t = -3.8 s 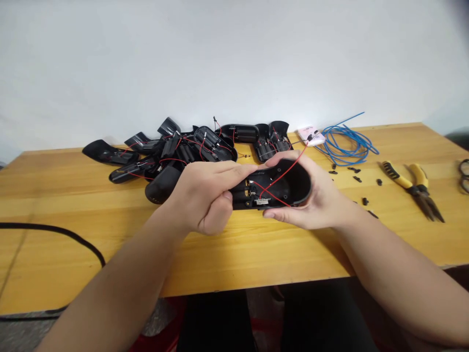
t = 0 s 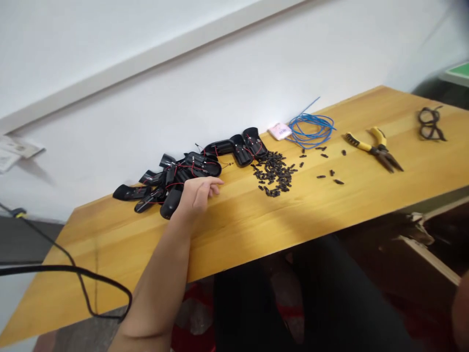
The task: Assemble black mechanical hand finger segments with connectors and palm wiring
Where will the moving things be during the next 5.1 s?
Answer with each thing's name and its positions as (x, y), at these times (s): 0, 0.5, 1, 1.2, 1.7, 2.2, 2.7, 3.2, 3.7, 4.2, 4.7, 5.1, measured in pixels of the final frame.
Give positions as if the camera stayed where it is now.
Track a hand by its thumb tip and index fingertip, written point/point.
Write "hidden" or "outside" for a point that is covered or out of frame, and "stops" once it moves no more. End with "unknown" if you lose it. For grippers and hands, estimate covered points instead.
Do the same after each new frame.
black plastic shell with red wires and white logo: (196, 162) (196, 162) (196, 162) (199, 163) (225, 160) (222, 171) (228, 161) (238, 144) (239, 141) (235, 150) (234, 157) (254, 128)
black plastic shell with red wires: (211, 168) (211, 168) (211, 168) (211, 168) (211, 173) (211, 177) (211, 183) (238, 195) (237, 196) (237, 200) (235, 203) (231, 197)
left hand: (207, 183)/(222, 185) (205, 180)/(220, 183) (222, 179)/(217, 175) (218, 175)/(220, 182) (211, 183)/(214, 182) (192, 171)/(213, 160) (203, 175)/(204, 156) (239, 192)/(237, 168) (238, 187)/(241, 187) (241, 191)/(242, 194) (237, 188)/(240, 193) (234, 192)/(236, 199)

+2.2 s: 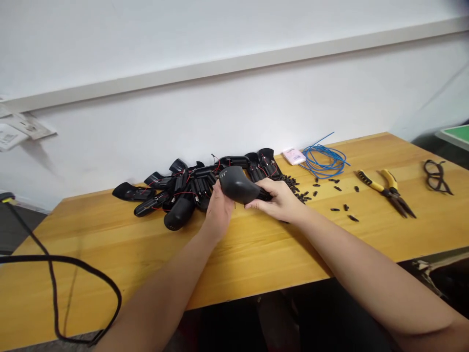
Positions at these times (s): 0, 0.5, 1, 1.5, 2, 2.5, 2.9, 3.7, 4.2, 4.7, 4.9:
black plastic shell with red wires and white logo: (243, 187) (254, 179) (270, 165) (269, 163) (261, 172) (257, 177) (283, 153) (270, 204) (243, 204) (247, 195) (246, 193)
black plastic shell with red wires: (230, 192) (231, 198) (254, 214) (251, 214) (251, 218) (249, 221) (244, 213) (248, 184) stops
small black plastic connector: hidden hidden hidden hidden hidden hidden hidden hidden (272, 208) (267, 187) (265, 188)
left hand: (215, 182)/(235, 173) (226, 188)/(227, 169) (256, 210)/(256, 185) (255, 205)/(258, 206) (257, 210)/(258, 213) (255, 206)/(257, 212) (249, 209)/(250, 217) (260, 211)/(250, 187) (228, 205)/(236, 193) (235, 193)/(240, 189) (240, 191)/(241, 186)
right hand: (245, 208)/(251, 199) (264, 179)/(264, 192) (285, 163)/(261, 179) (285, 161)/(271, 179) (271, 166)/(266, 186) (263, 171)/(263, 188) (292, 147)/(279, 167) (271, 182)/(269, 205) (272, 213)/(281, 214) (267, 187)/(268, 189) (267, 191)/(264, 186)

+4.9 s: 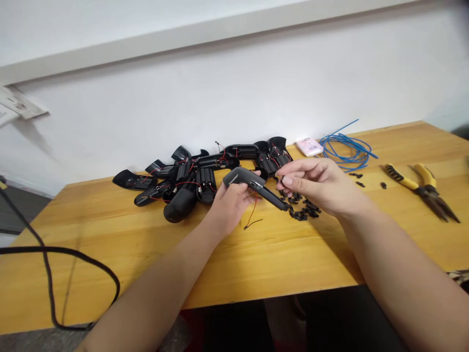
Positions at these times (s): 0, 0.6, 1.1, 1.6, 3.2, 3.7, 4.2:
black plastic shell with red wires and white logo: (255, 185) (258, 196) (253, 204) (256, 206) (255, 208) (255, 207) (258, 205)
small black plastic connector: (279, 179) (274, 190) (270, 196) (269, 201) hidden (296, 166) (276, 188)
left hand: (248, 182)/(250, 176) (261, 189)/(256, 179) (264, 193)/(260, 192) (269, 194)/(264, 188) (274, 212)/(267, 190) (272, 209)/(265, 202) (267, 188)/(271, 205)
right hand: (282, 183)/(278, 177) (281, 188)/(278, 185) (271, 200)/(272, 196) (273, 211)/(274, 200) (267, 207)/(268, 183) (296, 162)/(297, 168) (277, 192)/(274, 187)

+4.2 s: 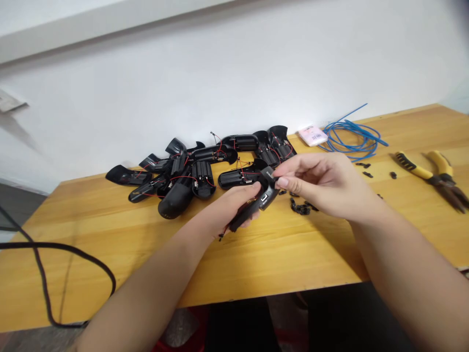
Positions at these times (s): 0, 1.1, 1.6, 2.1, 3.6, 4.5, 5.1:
black plastic shell with red wires and white logo: (256, 198) (252, 204) (253, 207) (253, 206) (260, 195) (260, 186) (257, 194)
small black plastic connector: (275, 180) (267, 202) (262, 209) (264, 208) hidden hidden hidden
left hand: (265, 181)/(270, 199) (264, 200)/(265, 202) (268, 204)/(264, 205) (270, 206)/(268, 204) (257, 214)/(267, 188) (261, 219)/(260, 159) (234, 203)/(252, 150)
right hand: (276, 184)/(273, 179) (270, 205)/(268, 203) (266, 213)/(266, 212) (268, 212)/(268, 209) (267, 219)/(263, 163) (261, 219)/(276, 155) (250, 225)/(261, 169)

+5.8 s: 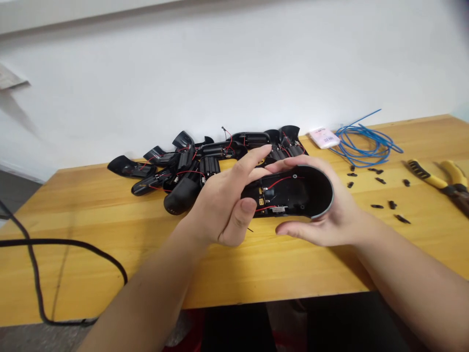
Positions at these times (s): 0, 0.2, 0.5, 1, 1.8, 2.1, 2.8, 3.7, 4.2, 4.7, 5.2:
black plastic shell with red wires and white logo: (284, 194) (285, 194) (278, 194) (264, 193) (263, 177) (262, 172) (250, 182) (250, 183) (250, 182) (247, 184) (246, 182)
left hand: (264, 201)/(280, 152) (272, 206)/(277, 158) (278, 208)/(279, 172) (283, 186)/(278, 190) (261, 169)/(254, 162) (257, 180)/(244, 161) (256, 171)/(261, 181) (254, 175)/(258, 189) (255, 172)/(259, 187) (252, 174)/(255, 186) (247, 179)/(227, 167)
right hand: (278, 235)/(287, 163) (282, 231)/(282, 167) (283, 222)/(279, 159) (285, 187)/(284, 178) (274, 202)/(272, 161) (267, 193)/(266, 163) (261, 197)/(256, 173) (265, 199)/(259, 163) stops

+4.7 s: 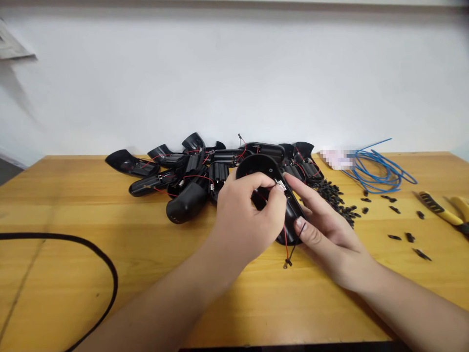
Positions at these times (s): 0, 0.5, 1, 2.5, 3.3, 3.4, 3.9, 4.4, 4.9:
black plastic shell with red wires and white logo: (271, 198) (273, 195) (275, 198) (296, 209) (295, 210) (296, 209) (295, 210) (293, 208) (297, 214)
left hand: (277, 187)/(280, 201) (274, 193)/(258, 177) (272, 183)/(254, 164) (301, 202)/(296, 196) (300, 201)/(299, 195) (300, 202)/(298, 196) (299, 204)/(300, 199) (297, 201)/(296, 195) (279, 198)/(291, 206)
right hand: (293, 219)/(285, 176) (294, 219)/(287, 177) (299, 217)/(287, 177) (297, 208)/(287, 192) (297, 207)/(287, 199) (298, 207)/(290, 209) (295, 207)/(297, 213) (297, 203)/(291, 205) (305, 206)/(291, 185)

